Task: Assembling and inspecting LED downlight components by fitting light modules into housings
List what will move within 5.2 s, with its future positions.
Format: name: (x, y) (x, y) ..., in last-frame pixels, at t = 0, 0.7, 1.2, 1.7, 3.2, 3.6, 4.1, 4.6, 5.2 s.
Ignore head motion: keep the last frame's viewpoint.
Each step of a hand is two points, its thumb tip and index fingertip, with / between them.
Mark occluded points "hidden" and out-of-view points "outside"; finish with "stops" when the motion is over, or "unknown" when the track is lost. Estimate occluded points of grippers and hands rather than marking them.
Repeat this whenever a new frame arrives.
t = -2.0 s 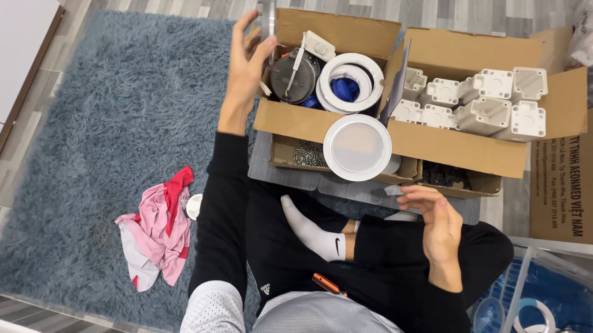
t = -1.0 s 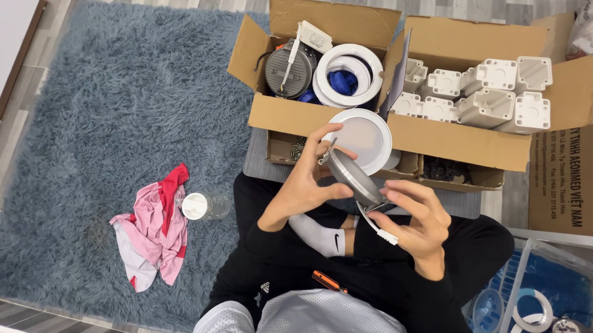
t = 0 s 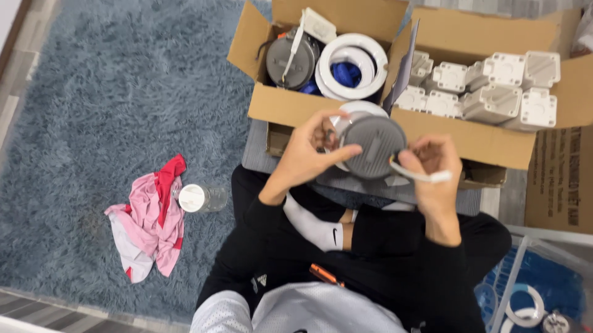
grey LED module with white cable: (373, 146) (369, 123) (364, 130) (363, 134) (366, 173) (381, 194) (378, 198) (375, 205) (376, 211)
white trim ring with frosted cover: (357, 132) (357, 132) (357, 132) (357, 132) (384, 174) (396, 195) (391, 197) (388, 204) (389, 211)
left hand: (358, 153)/(346, 116) (360, 128)/(360, 100) (356, 133)/(355, 108) (353, 137)/(352, 113) (377, 215)/(380, 146) (385, 234)/(386, 163) (382, 236)/(383, 166) (381, 241)/(382, 176) (379, 225)/(384, 184)
right hand: (401, 149)/(418, 143) (388, 121)/(393, 111) (386, 130)/(387, 123) (384, 134)/(385, 127) (400, 210)/(412, 138) (399, 232)/(408, 149) (390, 222)/(403, 150) (386, 231)/(403, 159) (388, 232)/(399, 169)

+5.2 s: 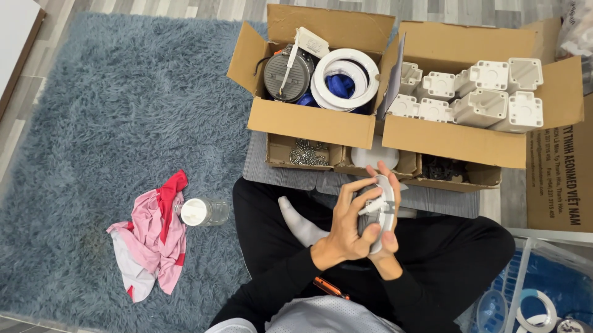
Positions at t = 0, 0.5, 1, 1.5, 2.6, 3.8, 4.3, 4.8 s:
grey LED module with white cable: (373, 216) (367, 217) (359, 215) (360, 225) (392, 248) hidden hidden hidden
white trim ring with frosted cover: (386, 215) (378, 218) (367, 218) (370, 228) (425, 251) (578, 310) (574, 297) (581, 300)
left hand: (377, 229)/(379, 189) (371, 233)/(372, 190) (355, 221)/(364, 184) (358, 241)/(364, 199) (408, 268)/(419, 220) (386, 259)/(384, 234) stops
right hand: (386, 236)/(393, 174) (381, 238)/(380, 172) (369, 254)/(379, 179) (368, 260)/(376, 188) (407, 238)/(404, 223) (585, 326)/(573, 315) (561, 287)/(563, 304) (496, 227)/(503, 223)

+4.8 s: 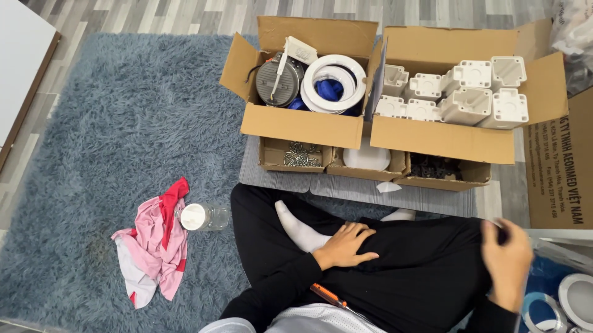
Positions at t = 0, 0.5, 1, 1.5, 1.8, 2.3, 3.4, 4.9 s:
white trim ring: (335, 82) (335, 82) (335, 82) (335, 82) (335, 82) (335, 82) (305, 76) (313, 132)
left hand: (377, 256)/(375, 231) (384, 243)/(391, 247) (366, 263)/(413, 275) (393, 247)/(411, 251) (420, 262)/(427, 259) (353, 133)/(362, 139) (275, 59)/(280, 52) (343, 215)/(337, 216)
right hand: (489, 224)/(497, 221) (473, 222)/(482, 221) (478, 221)/(486, 220) (478, 220)/(485, 220) (480, 220)/(488, 220) (476, 222)/(482, 221) (474, 223)/(481, 221) (371, 190)/(374, 167)

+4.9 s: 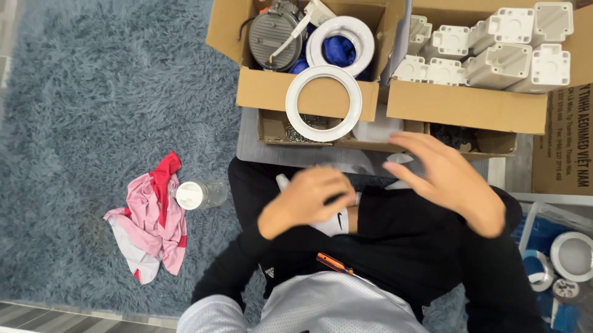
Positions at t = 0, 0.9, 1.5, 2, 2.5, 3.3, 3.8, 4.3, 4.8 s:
frosted diffuser disc: (378, 127) (378, 127) (366, 126) (392, 126) (373, 166) (323, 104) stops
left hand: (357, 195)/(350, 196) (330, 192)/(323, 189) (332, 193)/(325, 191) (360, 203)/(361, 194) (388, 191)/(386, 160) (339, 129)/(326, 91) (334, 130)/(329, 93) (326, 122)/(325, 93) (340, 128)/(325, 90)
right hand: (389, 168)/(390, 140) (344, 132)/(357, 143) (380, 139)/(366, 126) (416, 133)/(405, 134) (395, 173)/(401, 162) (361, 210)/(352, 206) (346, 204)/(340, 203) stops

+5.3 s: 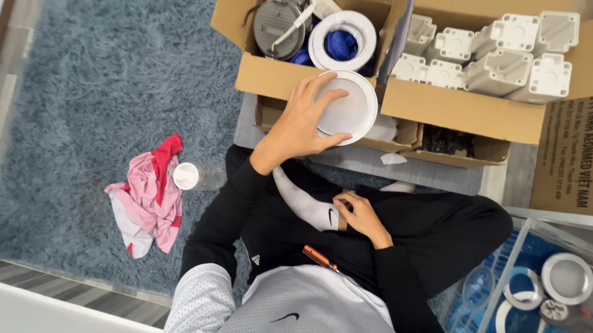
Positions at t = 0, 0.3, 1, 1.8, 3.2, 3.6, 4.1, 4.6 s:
white trim ring: (342, 107) (357, 109) (351, 110) stops
frosted diffuser disc: (342, 108) (357, 110) (350, 112) stops
grey LED module with white driver box: (279, 29) (279, 29) (279, 29) (274, 18) (52, 29) (302, 235) (352, 218) (349, 204)
left hand: (348, 139)/(348, 95) (361, 141)/(362, 94) (319, 59)/(299, 18) (267, 21)/outside (42, 82)/outside (241, 227)/(258, 211) (316, 217)/(323, 178) (320, 214)/(319, 171)
right hand: (335, 200)/(333, 200) (335, 201)/(333, 199) (334, 202)/(331, 202) (334, 202)/(331, 201) (334, 204)/(330, 203) (357, 219)/(351, 216) (365, 244)/(391, 220) (369, 224)/(387, 203)

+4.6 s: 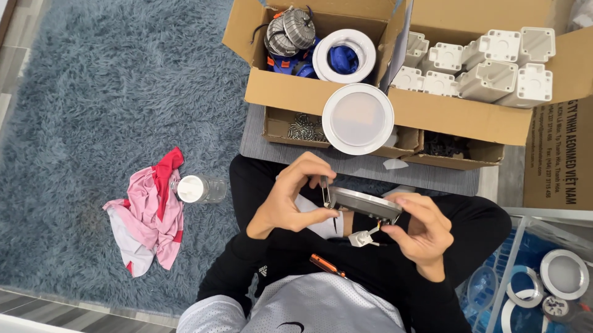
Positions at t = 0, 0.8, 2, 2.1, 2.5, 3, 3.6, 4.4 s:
white trim ring: (358, 118) (358, 118) (358, 118) (358, 118) (358, 118) (358, 116) (384, 141) (397, 185)
grey LED module with white driver box: (363, 204) (374, 170) (361, 114) (360, 113) (360, 113) (360, 115) (372, 140) (379, 186)
left hand: (338, 214)/(336, 172) (361, 178)/(359, 142) (350, 116)/(348, 95) (350, 116)/(348, 93) (351, 117)/(359, 97) (358, 145)/(373, 108) (369, 176)/(390, 127) (380, 220)/(391, 164)
right hand: (382, 224)/(399, 202) (405, 175)/(416, 156) (384, 120)/(384, 108) (383, 119)/(383, 107) (381, 121)/(382, 108) (382, 121)/(382, 109) (420, 168)/(413, 113) (398, 217)/(421, 142)

